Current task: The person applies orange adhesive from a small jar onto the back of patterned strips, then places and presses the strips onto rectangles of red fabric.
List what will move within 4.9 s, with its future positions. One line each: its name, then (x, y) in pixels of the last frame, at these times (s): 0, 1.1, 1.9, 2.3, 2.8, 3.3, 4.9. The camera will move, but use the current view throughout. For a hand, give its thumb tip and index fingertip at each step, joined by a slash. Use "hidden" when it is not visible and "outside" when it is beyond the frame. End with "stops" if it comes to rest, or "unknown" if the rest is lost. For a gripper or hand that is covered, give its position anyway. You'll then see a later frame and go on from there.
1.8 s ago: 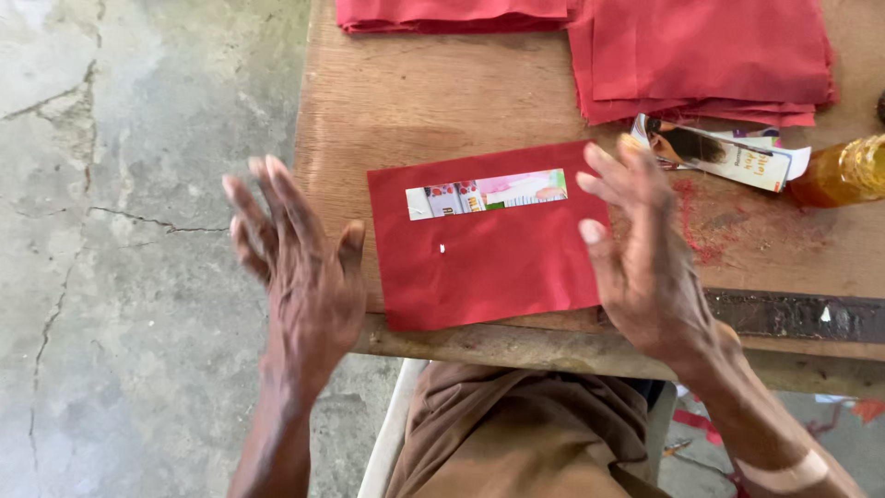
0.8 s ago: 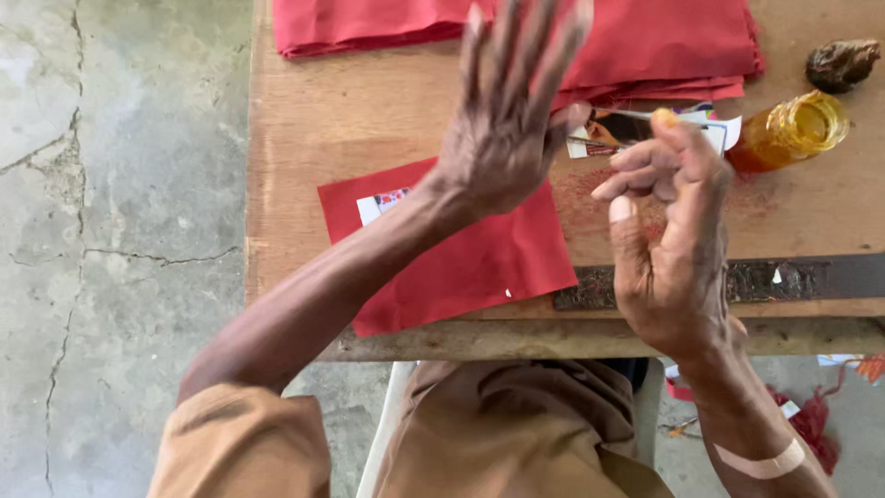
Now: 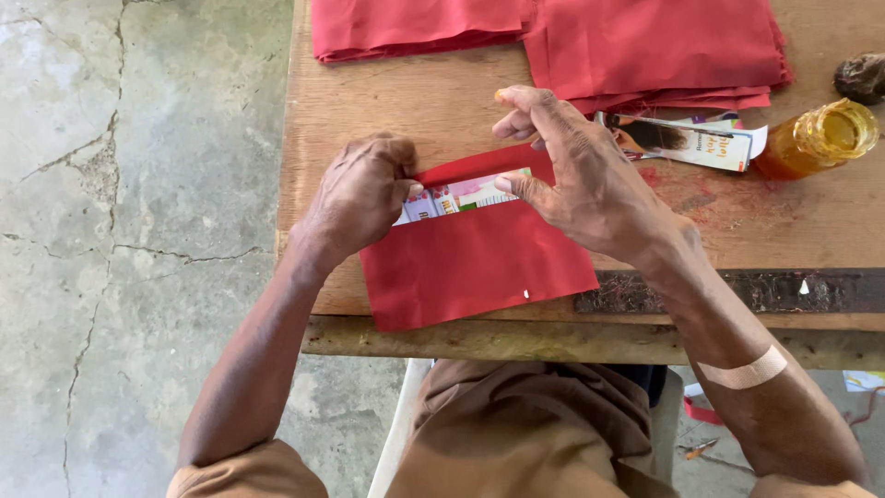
red fabric rectangle with pale patterned strip: (473, 235) (454, 214) (557, 176) (597, 145) (533, 162) (517, 135) outside
left hand: (422, 188)/(407, 172) (413, 166)/(393, 62) (541, 154)/outside (473, 127)/(481, 88) (492, 147)/(541, 115) (401, 120)/(420, 81) unknown
right hand: (498, 189)/(503, 93) (513, 199)/(506, 94) (609, 105)/outside (735, 102)/(804, 15) (576, 150)/outside (624, 93)/outside (520, 36)/outside

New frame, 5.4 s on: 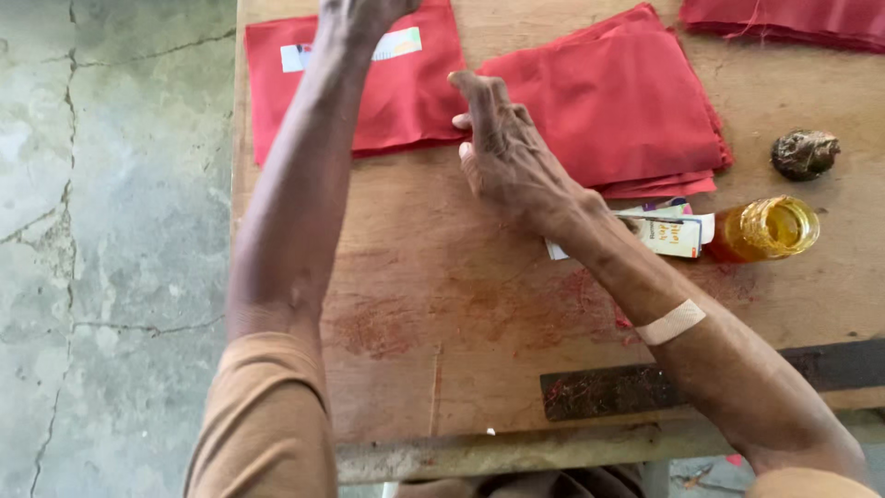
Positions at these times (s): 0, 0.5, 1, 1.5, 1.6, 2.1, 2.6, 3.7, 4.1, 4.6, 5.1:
patterned strip with pink side: (647, 234) (647, 234) (655, 242) (656, 217) (656, 219) (660, 213) (748, 197) (715, 421) (738, 410) (725, 406) (736, 406)
right hand: (468, 155)/(448, 91) (565, 321)/(561, 249) (722, 373)/(817, 304) (755, 315)/(785, 237) (752, 309)/(775, 235) (745, 279)/(749, 220) (780, 280)/(803, 227) (811, 428)/outside (753, 494)/(803, 392) (727, 481)/(772, 381) (676, 487)/(725, 387)

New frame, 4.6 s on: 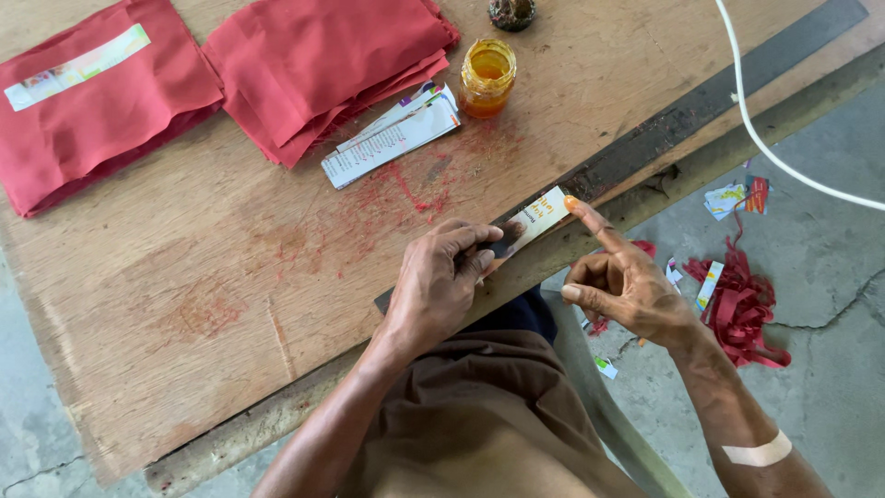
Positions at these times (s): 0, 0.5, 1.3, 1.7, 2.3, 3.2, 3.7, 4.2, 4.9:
left hand: (491, 256)/(497, 233) (487, 253)/(492, 229) (415, 271)/(414, 246) (419, 279)/(416, 248) (416, 274)/(415, 245) (402, 274)/(404, 250) (455, 303)/(450, 271) (454, 295)/(457, 277) (458, 285)/(446, 261)
right hand: (568, 296)/(577, 204) (532, 320)/(535, 222) (532, 317)/(545, 232) (553, 287)/(570, 186) (518, 315)/(499, 219) (519, 325)/(468, 255) (563, 283)/(528, 214) (546, 296)/(540, 220) (465, 269)/(469, 251)

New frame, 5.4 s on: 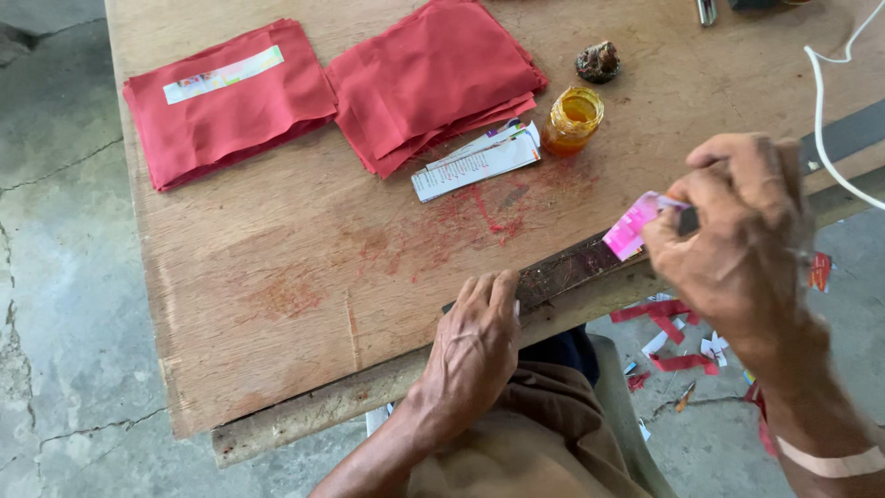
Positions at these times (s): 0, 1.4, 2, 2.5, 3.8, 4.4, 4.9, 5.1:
patterned strip with pink side: (650, 221) (573, 258) (579, 258) (579, 261) (584, 246) (543, 230) (508, 239) (486, 244)
red fabric rectangle: (434, 79) (434, 79) (440, 78) (431, 86) (398, 98) (354, 290) (343, 304) (343, 304)
left hand: (513, 311)/(512, 281) (364, 93)/(344, 99) (375, 111)/(357, 122) (361, 111)/(351, 124) (352, 119)/(331, 76) (294, 365)/(254, 319) (261, 378)/(209, 348) (265, 339)/(244, 318)
right hand: (672, 202)/(680, 196) (590, 272)/(607, 252) (595, 279)/(611, 259) (597, 275)/(613, 256) (605, 254)/(623, 234) (551, 226)/(575, 211) (505, 238)/(516, 215) (490, 245)/(498, 221)

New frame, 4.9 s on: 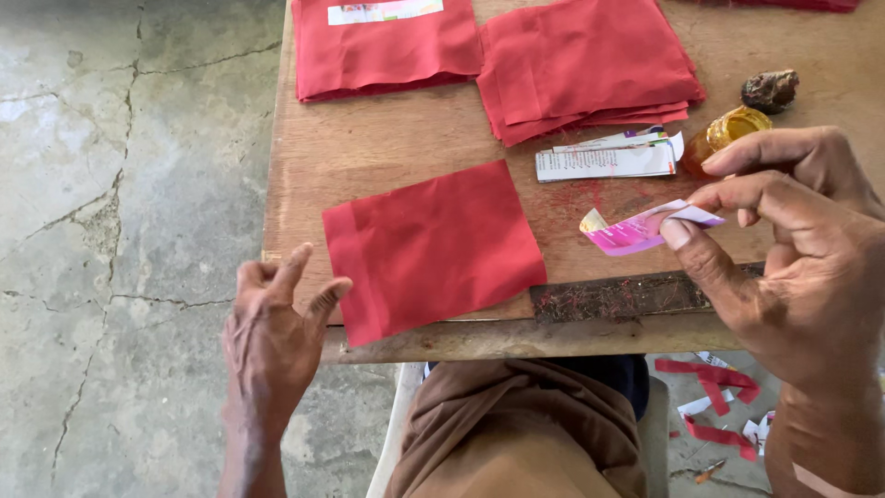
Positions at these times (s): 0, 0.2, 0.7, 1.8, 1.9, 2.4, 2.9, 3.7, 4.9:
patterned strip with pink side: (644, 230) (623, 228) (628, 224) (576, 184) (527, 178) (405, 213) stops
left hand: (344, 291)/(307, 249) (364, 256)/(350, 230) (526, 301)/(556, 259) (463, 239)/(460, 236) (422, 228)/(418, 227) (347, 240)/(341, 241) (348, 243)/(344, 248) (339, 237)/(300, 211) (347, 225)/(254, 189)
right hand: (664, 222)/(687, 201) (651, 224)/(672, 200) (654, 219)/(679, 195) (673, 164)/(680, 154) (616, 157)/(626, 148) (466, 201)/(477, 196) (459, 203)/(470, 197) (530, 139)/(526, 99) (473, 209)/(485, 145)

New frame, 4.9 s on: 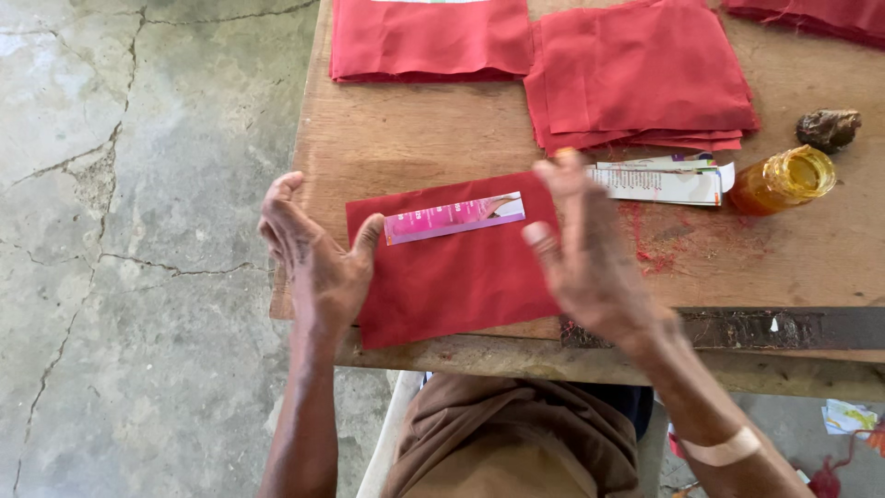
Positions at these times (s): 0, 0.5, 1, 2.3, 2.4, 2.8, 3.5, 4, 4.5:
patterned strip with pink side: (454, 217) (454, 217) (454, 217) (454, 217) (454, 217) (454, 217) (467, 218) (479, 230) (498, 193)
red fabric rectangle: (458, 259) (458, 259) (458, 259) (458, 259) (458, 259) (458, 259) (465, 264) (472, 269) (475, 226)
left hand: (385, 221)/(294, 174) (403, 227)/(319, 171) (500, 261)/(482, 193) (420, 267)/(384, 206) (421, 269)/(382, 207) (481, 272)/(447, 207) (399, 220)/(372, 170) (466, 215)/(443, 85) (454, 160)/(369, 65)
right hand: (531, 225)/(555, 159) (469, 264)/(481, 192) (528, 244)/(546, 175) (455, 258)/(454, 193) (492, 251)/(498, 186) (537, 246)/(546, 181) (504, 235)/(518, 121) (467, 242)/(465, 70) (520, 222)/(550, 46)

